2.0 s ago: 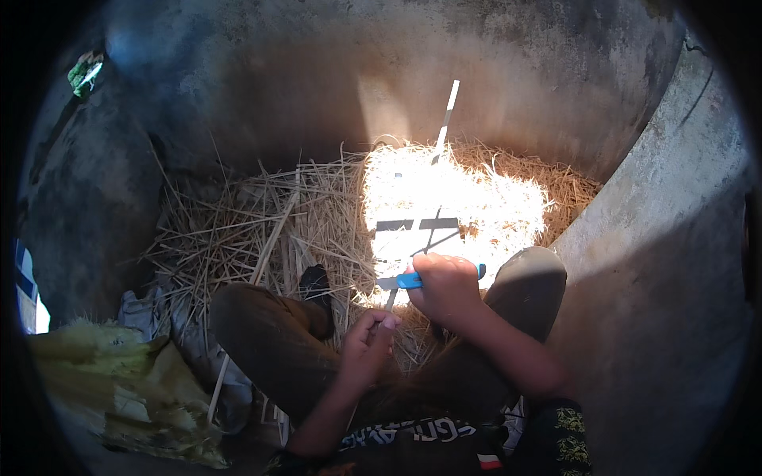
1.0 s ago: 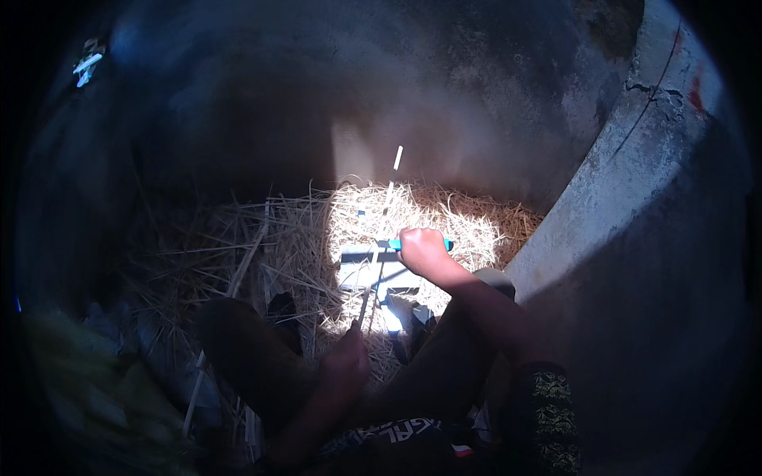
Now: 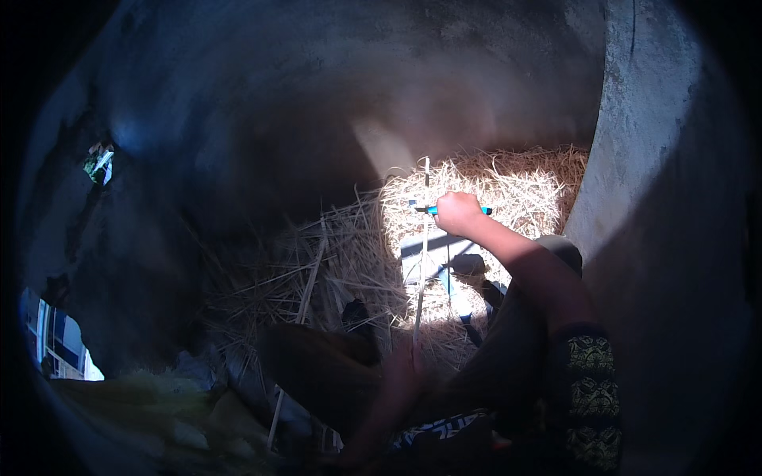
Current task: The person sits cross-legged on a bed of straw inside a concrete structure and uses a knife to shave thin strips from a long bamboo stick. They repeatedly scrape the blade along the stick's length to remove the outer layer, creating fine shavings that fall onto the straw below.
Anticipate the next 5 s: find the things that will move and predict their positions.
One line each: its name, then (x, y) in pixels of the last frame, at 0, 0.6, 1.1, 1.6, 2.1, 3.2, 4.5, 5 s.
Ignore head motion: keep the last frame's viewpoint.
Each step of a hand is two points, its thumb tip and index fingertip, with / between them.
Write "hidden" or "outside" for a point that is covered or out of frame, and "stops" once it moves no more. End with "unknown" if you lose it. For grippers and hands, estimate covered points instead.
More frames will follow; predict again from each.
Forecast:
long thin bamboo strip: (424, 256) (417, 265) (135, 139) (343, 202) (392, 234) (360, 243) (400, 240) (405, 237)
blue utility knife: (443, 211) (491, 164) (473, 145) (421, 188) (441, 172) (393, 249) (428, 181) (429, 177)
left hand: (418, 345)/(416, 349) (391, 386)/(391, 386) (175, 228)/(184, 226) (327, 212)/(340, 205) (395, 257)/(390, 245) (373, 308)/(383, 318) (402, 319)/(406, 334) (395, 322)/(407, 334)
right hand: (442, 219)/(448, 218) (488, 170)/(492, 173) (462, 144)/(468, 163) (392, 179)/(398, 199) (418, 151)/(415, 172) (391, 256)/(390, 248) (425, 176)/(429, 179) (430, 188)/(436, 185)

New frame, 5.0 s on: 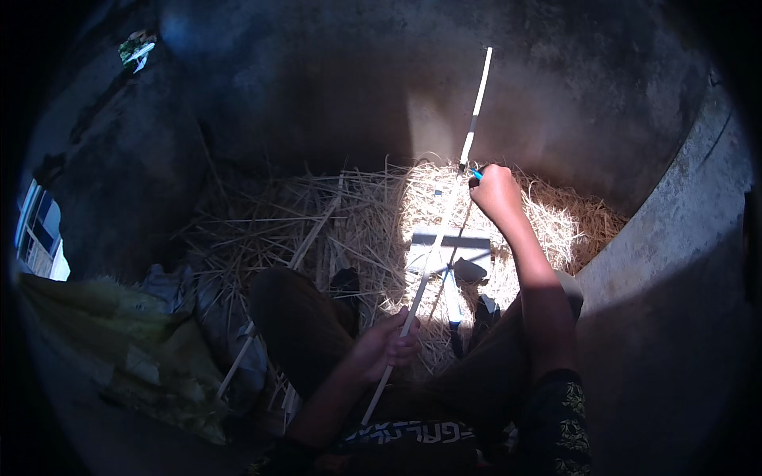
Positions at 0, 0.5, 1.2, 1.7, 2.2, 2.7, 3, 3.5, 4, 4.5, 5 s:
long thin bamboo strip: (442, 228) (417, 241) (426, 253) (409, 253) (409, 253) (396, 240) (421, 255) (360, 242) (303, 296) (329, 185) (405, 114)
blue utility knife: (479, 177) (447, 221) (456, 215) (428, 240) (428, 242) (418, 241) (460, 201) (427, 266) (421, 332) stops
long dark-bladed knife: (452, 309) (452, 309) (452, 309) (452, 309) (452, 309) (452, 309) (452, 309) (452, 309) (453, 294) (450, 299) (441, 284)
left hand: (400, 310)/(410, 327) (396, 309)/(401, 319) (405, 321)/(405, 330) (401, 321)/(401, 331) (396, 320)/(401, 334) (392, 323)/(399, 339) (401, 327)/(404, 345) (364, 291)/(375, 281) (289, 295)/(308, 302) (331, 159)/(364, 194) (371, 60)/(414, 105)
right hand: (476, 188)/(482, 188) (450, 225)/(452, 225) (451, 222)/(452, 222) (424, 248)/(427, 243) (427, 248)/(431, 248) (419, 241)/(422, 242) (454, 203)/(457, 204) (424, 276)/(433, 273) (443, 321)/(451, 321) (451, 325)/(462, 322) (433, 304)/(433, 314)

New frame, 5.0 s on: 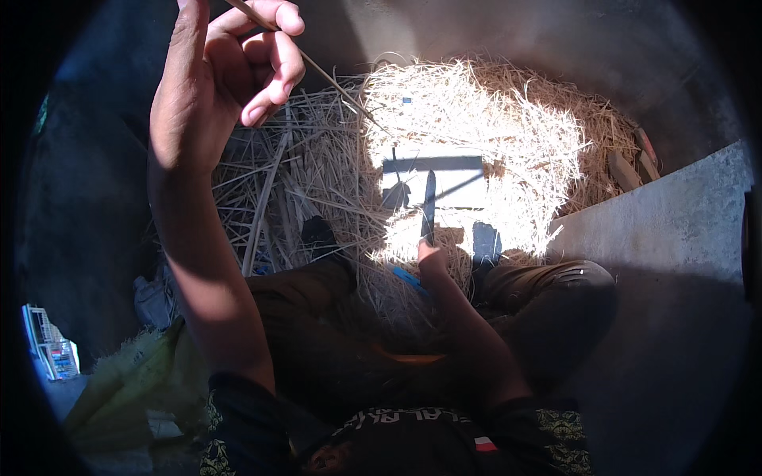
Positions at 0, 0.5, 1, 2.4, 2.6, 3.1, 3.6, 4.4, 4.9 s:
long thin bamboo strip: (292, 45) (247, 107) (229, 134) (233, 123) (241, 133) (222, 133) (220, 127) (207, 120) (212, 121)
long dark-bladed knife: (430, 217) (450, 207) (410, 339) (500, 386) (418, 316) (423, 328) (467, 351) (412, 289) (446, 290)
left hand: outside/(311, 18) (115, 63)/(231, 51) (221, 114)/(270, 102) (240, 114)/(239, 108) (249, 127)/(251, 122) (225, 117)/(230, 109) (212, 112)/(218, 105) (199, 98)/(209, 94) (195, 98)/(204, 93)
right hand: (423, 240)/(425, 249) (440, 216)/(443, 227) (433, 266)/(436, 259) (441, 262)/(441, 263) (422, 253)/(428, 252) (421, 255)/(430, 256) (430, 255)/(431, 254) (420, 244)/(419, 254) (431, 239)/(427, 248)

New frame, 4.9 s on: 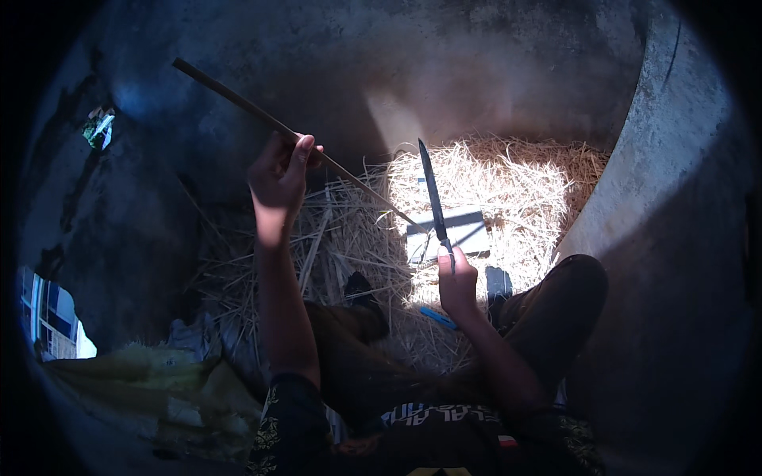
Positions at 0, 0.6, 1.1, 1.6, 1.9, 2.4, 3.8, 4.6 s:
long thin bamboo strip: (317, 152) (325, 142) (317, 149) (316, 150) (318, 144) (320, 150) (338, 141) (319, 154)
long dark-bladed knife: (436, 208) (420, 232) (440, 216) (452, 240) (441, 213) (426, 222) (436, 233) (444, 209)
left hand: (312, 137)/(312, 138) (322, 137)/(322, 140) (320, 139)/(317, 142) (321, 138)/(318, 134) (328, 139)/(321, 133) (332, 137)/(326, 144) (355, 155)/(348, 154) (326, 156)/(327, 152)
right hand: (443, 254)/(442, 266) (436, 263)/(436, 275) (448, 255)/(448, 265) (450, 256)/(455, 259) (452, 257)/(461, 253) (439, 260)/(444, 266) (443, 260)/(446, 266) (449, 252)/(450, 264)

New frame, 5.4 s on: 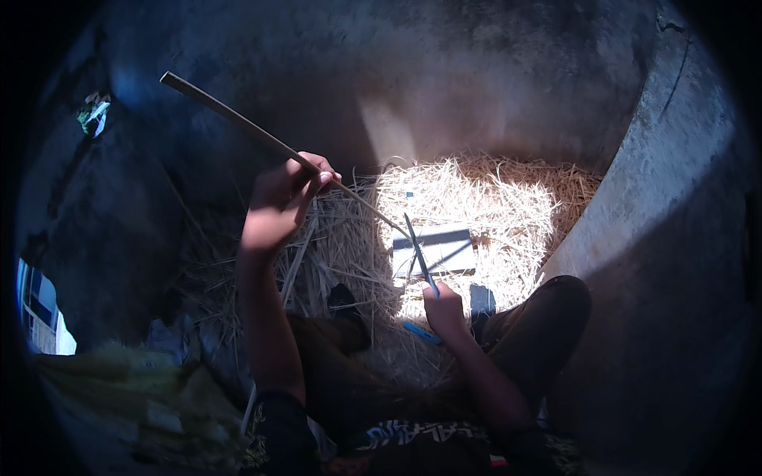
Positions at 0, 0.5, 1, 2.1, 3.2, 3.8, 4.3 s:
long thin bamboo strip: (314, 170) (314, 165) (311, 165) (313, 165) (236, 170) (204, 195) (207, 199)
long dark-bladed knife: (421, 258) (429, 258) (410, 259) (432, 230) (464, 272) (387, 290) (446, 275)
left hand: (330, 173)/(332, 169) (325, 169)/(328, 165) (318, 166)/(322, 164) (319, 162)/(319, 162) (197, 168)/(196, 155) (141, 215)/(140, 199) (134, 217)/(132, 203)
right hand: (426, 281)/(428, 292) (430, 289)/(436, 299) (418, 291)/(423, 303) (430, 273)/(427, 284) (452, 288)/(456, 297) (391, 311)/(399, 313) (437, 299)/(442, 301)

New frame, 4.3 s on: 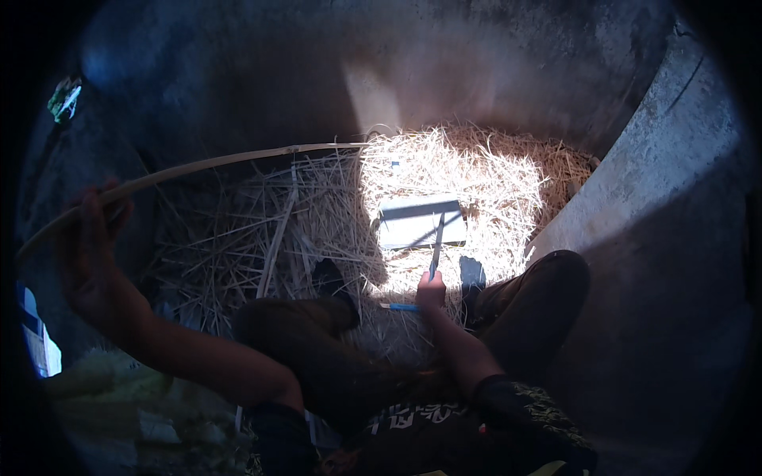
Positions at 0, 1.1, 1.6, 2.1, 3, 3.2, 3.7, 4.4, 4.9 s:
long thin bamboo strip: (179, 171) (196, 164) (195, 164) (193, 164) (192, 148) (206, 137) (387, 138) (448, 167) (462, 116)
blue utility knife: (404, 307) (404, 307) (404, 307) (404, 307) (409, 310) (422, 291) (540, 174) (535, 180) (521, 178)
long dark-bladed knife: (437, 248) (401, 260) (441, 254) (455, 258) (460, 269) (460, 269) (460, 269) (460, 269) hidden
left hand: (91, 204)/(90, 187) (128, 172)/(128, 153) unknown
right hand: (425, 272)/(429, 275) (402, 289)/(410, 291) (429, 281)/(437, 281) (446, 288)/(455, 290) (407, 308)/(408, 305) (407, 282)/(408, 279) (441, 178)/(443, 159) (468, 137)/(448, 144) (453, 138)/(434, 154)

